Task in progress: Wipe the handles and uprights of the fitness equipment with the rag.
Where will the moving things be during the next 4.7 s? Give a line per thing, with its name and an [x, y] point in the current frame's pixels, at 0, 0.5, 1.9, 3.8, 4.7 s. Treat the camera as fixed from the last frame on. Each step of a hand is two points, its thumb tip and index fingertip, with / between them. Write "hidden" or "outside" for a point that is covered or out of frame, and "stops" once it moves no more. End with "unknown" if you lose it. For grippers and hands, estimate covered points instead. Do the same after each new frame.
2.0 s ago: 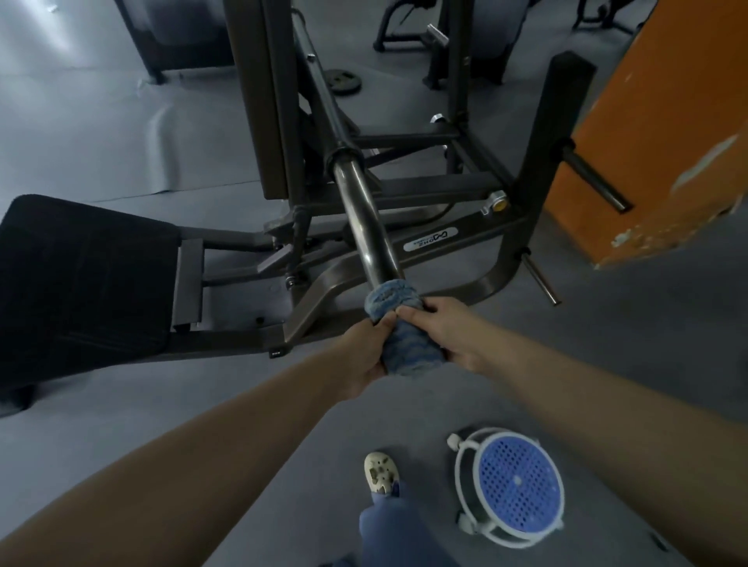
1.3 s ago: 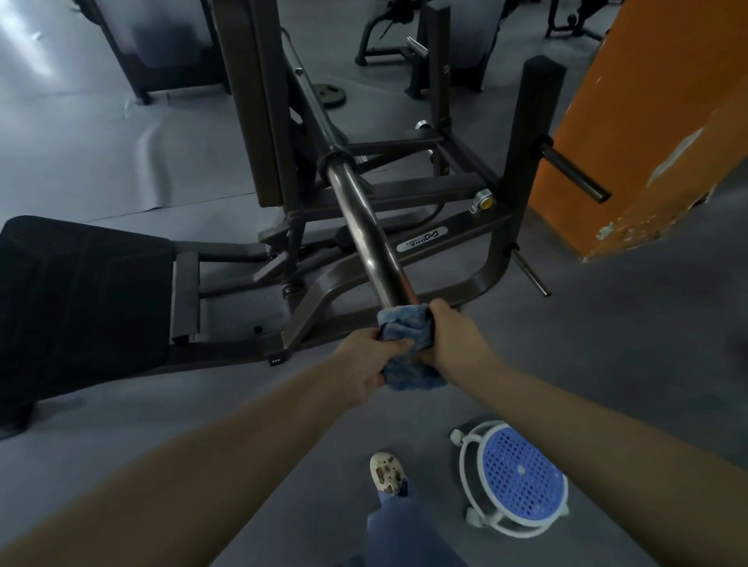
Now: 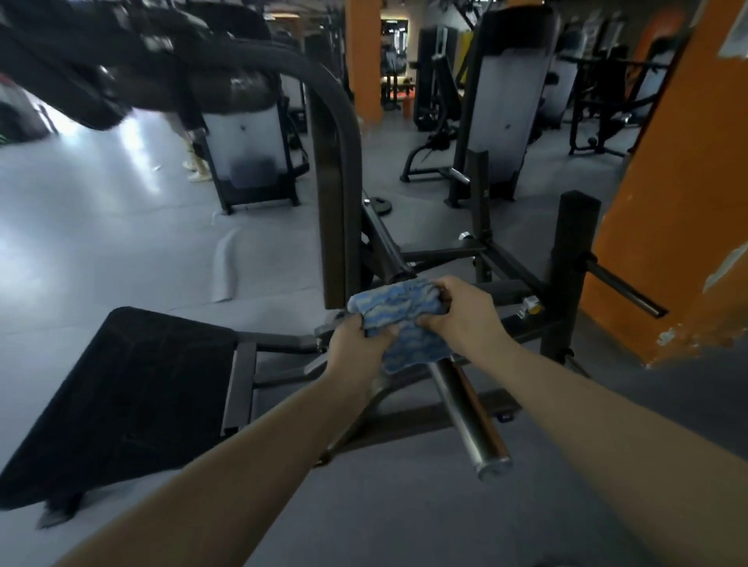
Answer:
blue wavy-patterned rag: [401, 320] [348, 186] [304, 74] [265, 36] [333, 71]
left hand: [396, 327]/[388, 318] [338, 188]/[323, 172] [301, 73]/[301, 66] [247, 20]/[242, 31] [326, 59]/[331, 50]
right hand: [414, 317]/[425, 289] [365, 184]/[378, 167] [308, 57]/[297, 39] [264, 22]/[265, 38] [330, 68]/[337, 84]

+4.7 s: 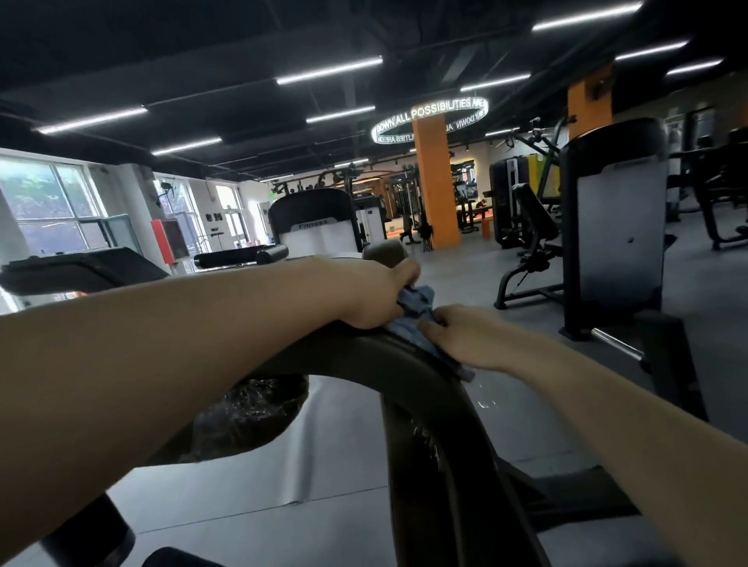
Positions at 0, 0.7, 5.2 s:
blue wavy-patterned rag: [418, 320] [329, 299] [26, 318]
left hand: [404, 307]/[412, 282] [302, 304]/[300, 316] [19, 334]/outside
right hand: [413, 315]/[429, 345] [360, 308]/[354, 293] [68, 304]/[60, 325]

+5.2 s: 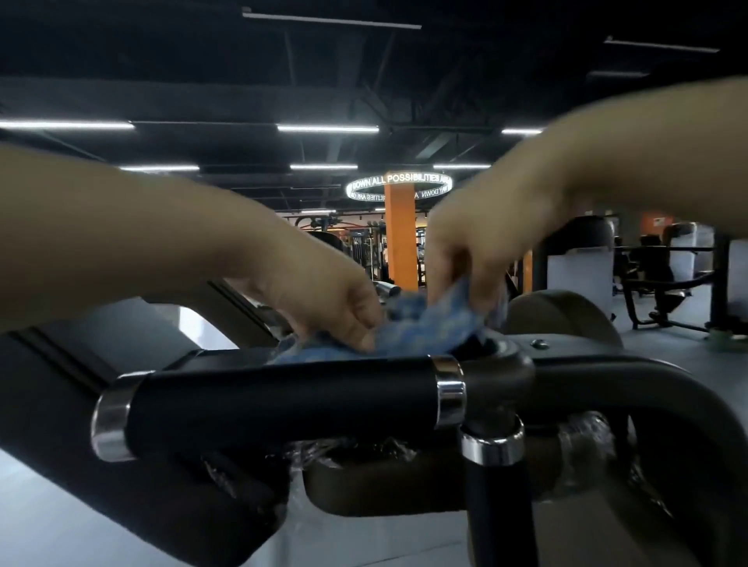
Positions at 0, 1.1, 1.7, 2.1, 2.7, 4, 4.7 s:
blue wavy-patterned rag: [409, 330] [473, 320] [511, 372] [501, 376] [421, 398] [350, 427] [254, 424]
left hand: [374, 347]/[363, 357] [460, 311]/[466, 334] [505, 380]/[476, 395] [448, 413]/[446, 389] [418, 370]/[406, 370] [402, 393]/[396, 395] [282, 373]/[295, 397]
right hand: [491, 319]/[461, 341] [476, 318]/[470, 340] [548, 414]/[458, 340] [508, 435]/[479, 382] [418, 440]/[427, 303] [387, 403]/[419, 393] [237, 422]/[274, 398]

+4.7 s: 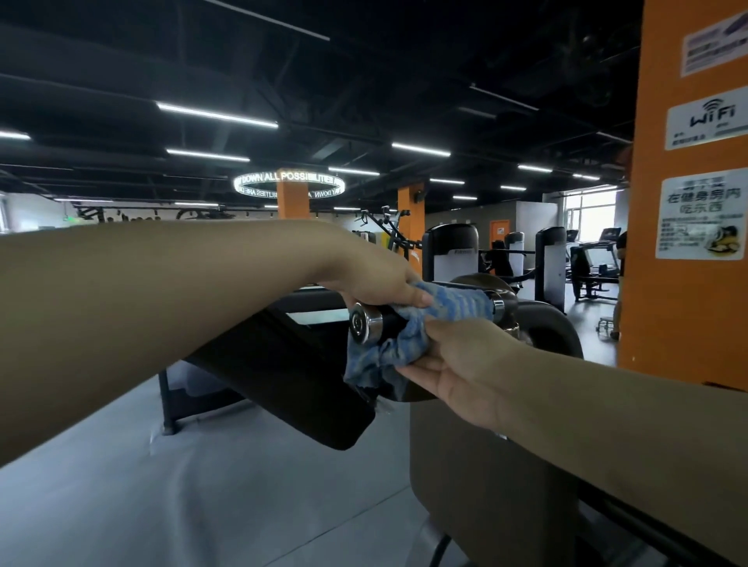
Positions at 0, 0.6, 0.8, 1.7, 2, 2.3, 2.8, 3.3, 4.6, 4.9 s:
blue wavy-patterned rag: [407, 330] [388, 325] [386, 334] [473, 319] [498, 324] [504, 328] [506, 330] [507, 350] [498, 388] [500, 384]
left hand: [435, 296]/[423, 315] [386, 312]/[395, 322] [387, 324]/[381, 323] unknown
right hand: [412, 323]/[402, 320] [369, 337]/[365, 334] [374, 344]/[376, 340] [510, 310]/[525, 301] [543, 309]/[552, 302] [527, 313]/[529, 307] [506, 324]/[516, 347] [520, 327]/[521, 316] [508, 356]/[485, 339] [518, 365]/[529, 350]

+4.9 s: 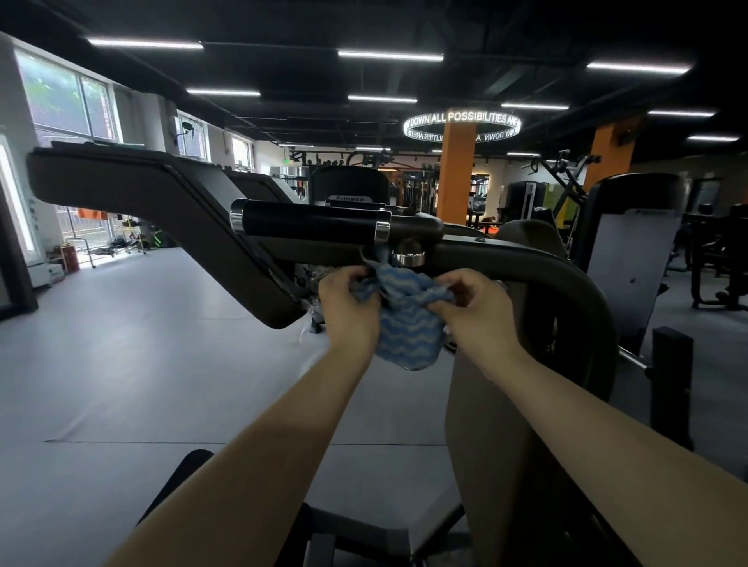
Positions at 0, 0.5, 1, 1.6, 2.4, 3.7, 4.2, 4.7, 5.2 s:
blue wavy-patterned rag: [407, 313] [402, 304] [407, 305] [411, 320] [417, 385] [477, 257] [601, 297] [540, 260] [459, 262]
left hand: [369, 290]/[374, 275] [385, 275]/[375, 268] [395, 269]/[412, 277] [405, 324]/[408, 307] [412, 380]/[424, 366] [481, 285]/[484, 247] [592, 326]/[614, 291] [523, 286]/[536, 252] [427, 317]/[439, 303]
right hand: [431, 301]/[432, 283] [410, 280]/[400, 265] [407, 279]/[405, 258] [409, 323]/[410, 295] [426, 374]/[413, 365] [498, 291]/[498, 246] [608, 326]/[613, 296] [530, 286]/[557, 240] [458, 295]/[460, 259]

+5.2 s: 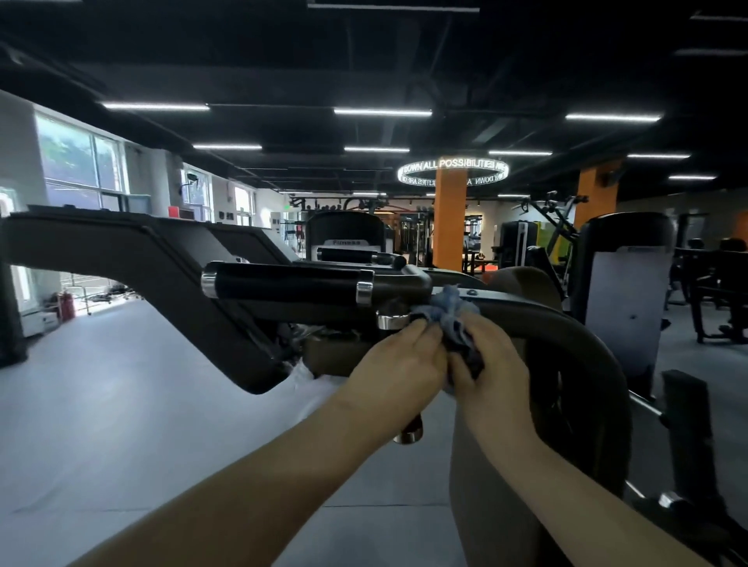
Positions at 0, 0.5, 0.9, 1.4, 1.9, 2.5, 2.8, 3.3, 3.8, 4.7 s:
blue wavy-patterned rag: [449, 320] [323, 338] [287, 309] [253, 282] [158, 227] [70, 216] [93, 207] [126, 210] [196, 224] hidden
left hand: [418, 383]/[430, 367] [284, 378]/[305, 348] [302, 354]/[316, 352] [214, 332]/[225, 309] [124, 278]/[142, 239] [41, 200]/[54, 210] [63, 192]/[64, 210] [102, 205]/[95, 214] [183, 214]/[207, 219] unknown
right hand: [450, 356]/[450, 317] [300, 364]/[323, 320] [357, 336]/[382, 308] [252, 346]/[281, 308] [157, 248]/[186, 225] [45, 199]/[60, 193] [90, 198]/[114, 219] [129, 203]/[150, 219] [209, 228]/[212, 245] unknown

